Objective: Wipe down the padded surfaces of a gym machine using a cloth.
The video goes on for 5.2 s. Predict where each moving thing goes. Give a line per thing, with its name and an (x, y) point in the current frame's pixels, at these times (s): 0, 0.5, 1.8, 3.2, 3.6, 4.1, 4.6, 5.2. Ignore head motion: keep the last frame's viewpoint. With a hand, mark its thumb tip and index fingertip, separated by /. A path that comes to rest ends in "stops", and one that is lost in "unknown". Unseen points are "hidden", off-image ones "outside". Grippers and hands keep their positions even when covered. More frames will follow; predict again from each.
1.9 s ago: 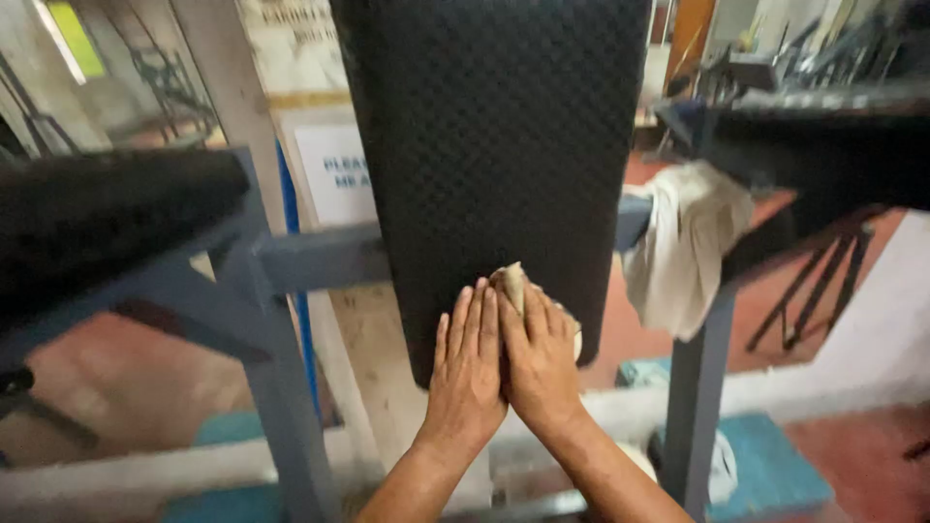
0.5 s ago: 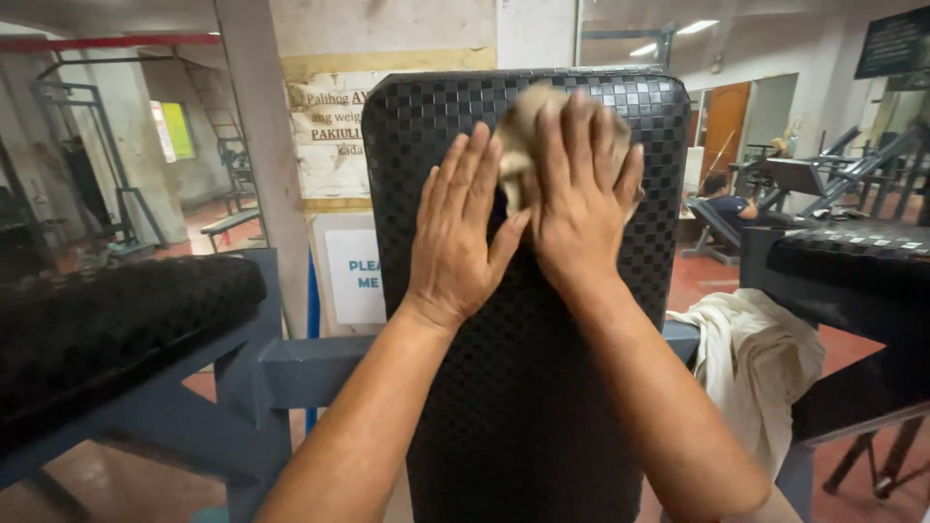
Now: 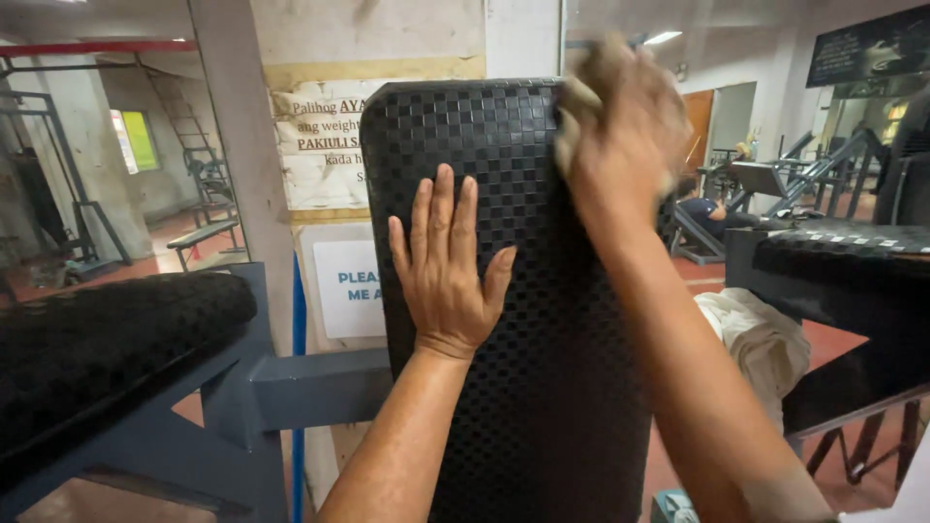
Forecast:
small beige wiping cloth: (610, 113) (492, 79) (532, 82) (699, 206) (671, 227) (665, 240) (630, 271) (545, 223)
left hand: (510, 245)/(464, 181) (479, 264)/(422, 192) (499, 245)/(468, 189) (640, 95)/(591, 66) (641, 144)/(638, 88) (624, 141)/(624, 92) (638, 176)/(647, 142) (640, 274)/(645, 215)
right hand: (590, 111)/(625, 53) (471, 66)/(470, 40) (525, 74)/(528, 30) (710, 204)/(744, 160) (663, 234)/(700, 187) (668, 249)/(706, 202) (592, 289)/(619, 238) (533, 269)/(543, 205)

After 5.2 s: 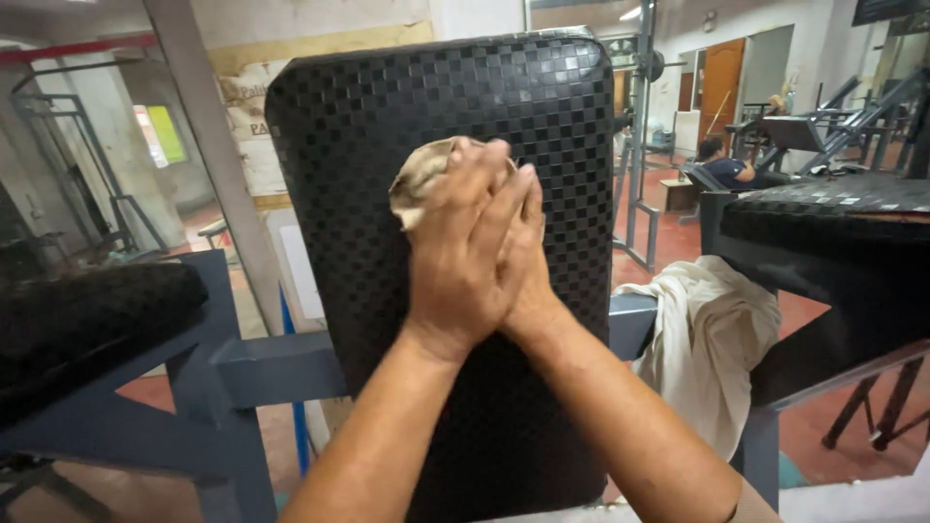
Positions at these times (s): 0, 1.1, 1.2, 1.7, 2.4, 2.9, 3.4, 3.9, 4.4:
small beige wiping cloth: (443, 182) (439, 224) (451, 250) (434, 285) (381, 280) (344, 238) (306, 258) (349, 341) (373, 366)
left hand: (527, 228)/(522, 168) (502, 254)/(502, 195) (503, 280)/(515, 229) (491, 320)/(490, 260) (443, 298)/(426, 244) (402, 252)/(357, 194) (342, 254)/(282, 219) (402, 359)/(382, 320) (421, 382)/(416, 341)
right hand: (451, 230)/(454, 165) (511, 169)/(516, 105) (512, 167)/(518, 105) (510, 168)/(513, 111) (510, 177)/(512, 116) (443, 254)/(451, 196) (406, 299)/(396, 250) (399, 309)/(385, 274) (413, 307)/(399, 277)

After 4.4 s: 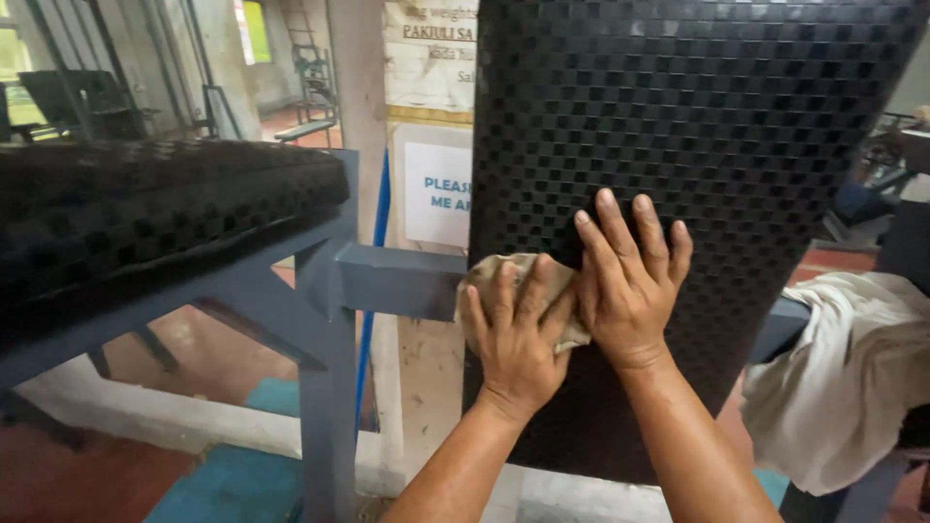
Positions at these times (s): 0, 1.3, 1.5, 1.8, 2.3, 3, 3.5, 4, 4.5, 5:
small beige wiping cloth: (523, 302) (663, 328) (721, 274) (708, 343) (799, 251) (789, 285) (812, 303) (816, 301) (882, 153) (779, 211)
left hand: (571, 328)/(576, 286) (718, 367)/(752, 321) (793, 309)/(823, 249) (751, 380)/(785, 333) (785, 311)/(838, 223) (805, 216)/(824, 141) (770, 290)/(804, 240) (794, 313)/(807, 253) (784, 324)/(788, 256) (775, 330)/(749, 232)
right hand: (591, 250)/(585, 215) (686, 403)/(720, 360) (711, 341)/(775, 282) (696, 418)/(756, 371) (786, 326)/(858, 254) (754, 298)/(800, 261) (813, 306)/(852, 275) (818, 304)/(843, 275) (846, 165)/outside (747, 238)/(771, 186)

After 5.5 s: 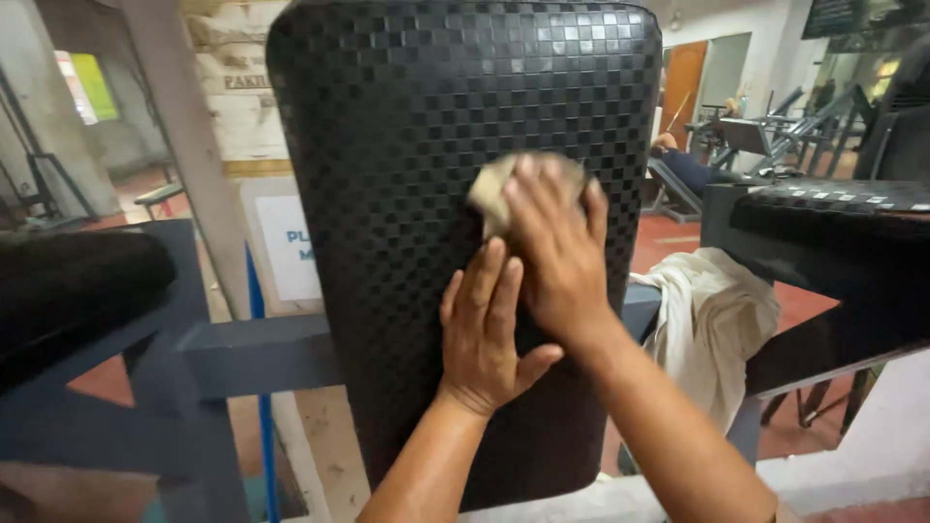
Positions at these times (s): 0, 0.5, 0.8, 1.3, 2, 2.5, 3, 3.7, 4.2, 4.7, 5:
small beige wiping cloth: (523, 196) (405, 37) outside outside (531, 33) (570, 11) (594, 24) (593, 31) outside (435, 54) (438, 13)
left hand: (561, 346)/(512, 262) (388, 74)/outside (504, 74)/outside (526, 86)/outside (520, 98)/outside (477, 75)/(483, 66) (493, 69)/outside (497, 64)/outside (472, 73)/outside (537, 151)/(500, 21) (509, 62)/outside
right hand: (515, 238)/(513, 188) (400, 86)/(400, 9) outside (546, 1)/(564, 4) outside (508, 13)/outside outside (562, 22)/outside (437, 26)/outside outside outside

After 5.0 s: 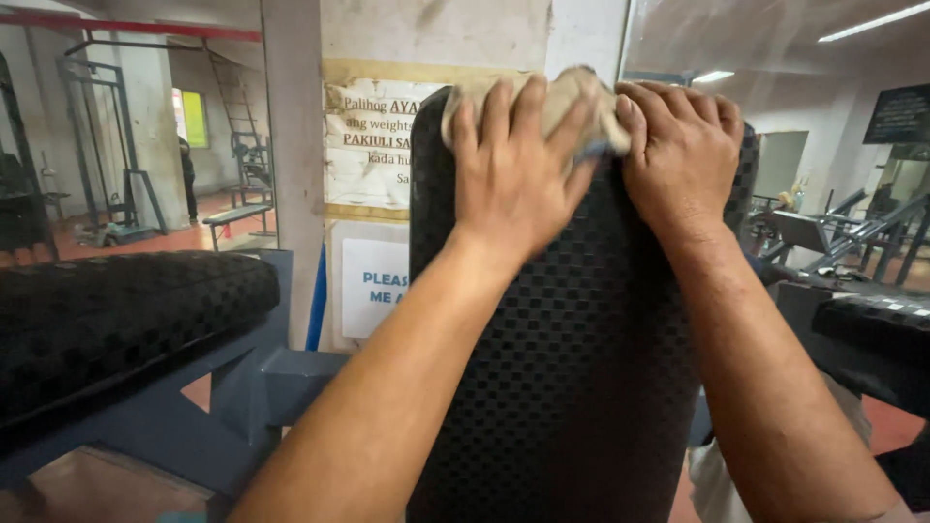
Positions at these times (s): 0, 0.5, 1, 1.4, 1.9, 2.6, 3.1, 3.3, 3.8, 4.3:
small beige wiping cloth: (535, 116) (478, 171) (472, 75) (419, 98) (466, 203) (438, 270) (419, 313) (394, 160) (396, 420) (395, 452)
left hand: (594, 162)/(595, 85) (516, 236)/(516, 167) (486, 82)/(472, 71) (431, 121)/(411, 85) (500, 276)/(514, 209) (468, 329)/(459, 260) (442, 353)/(418, 298) (413, 202)/(373, 158) (414, 452)/(378, 399) (409, 477)/(384, 434)
right hand: (636, 107)/(628, 95) (561, 122)/(557, 88) (537, 137)/(523, 101) (536, 141)/(520, 107) (544, 138)/(527, 111) (506, 170)/(531, 113) (490, 203)/(510, 130) (502, 215)/(514, 140) (523, 220)/(520, 164) (524, 246)/(527, 188)

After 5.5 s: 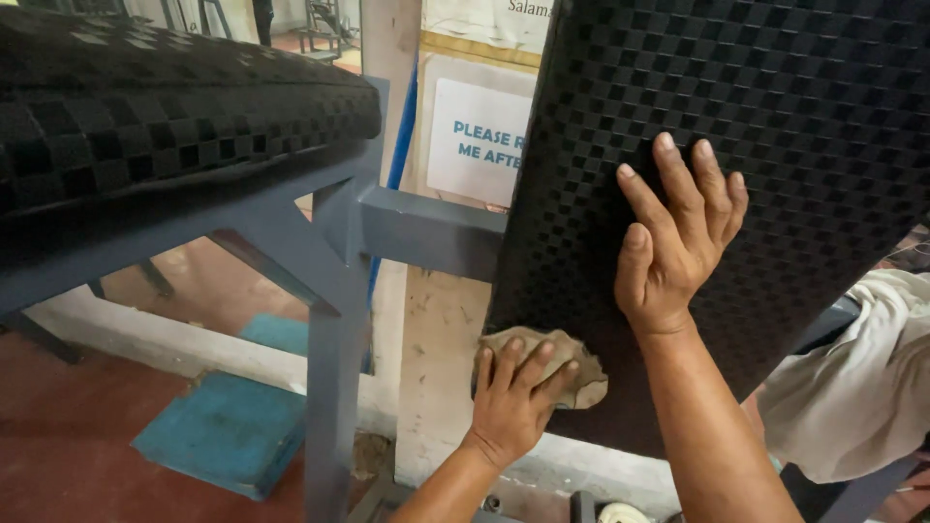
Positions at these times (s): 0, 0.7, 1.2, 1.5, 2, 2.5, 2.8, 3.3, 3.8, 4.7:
small beige wiping cloth: (543, 369) (553, 267) (642, 309) (678, 192) (715, 234) (781, 253) (734, 244) (735, 306) (753, 296) (829, 143)
left hand: (549, 390)/(573, 365) (571, 315)/(601, 259) (664, 337)/(699, 300) (711, 262)/(752, 191) (700, 324)/(759, 220) (709, 251)/(683, 160) (736, 261)/(725, 190) (736, 273)/(749, 197) (754, 278)/(761, 196) (744, 267)/(755, 182)
right hand: (635, 224)/(620, 169) (643, 250)/(645, 207) (786, 314)/(844, 228) (783, 315)/(832, 227) (722, 280)/(754, 227) (708, 303)/(746, 245) (639, 259)/(681, 214) (666, 316)/(690, 279) (684, 309)/(716, 264) (735, 170)/(779, 108)

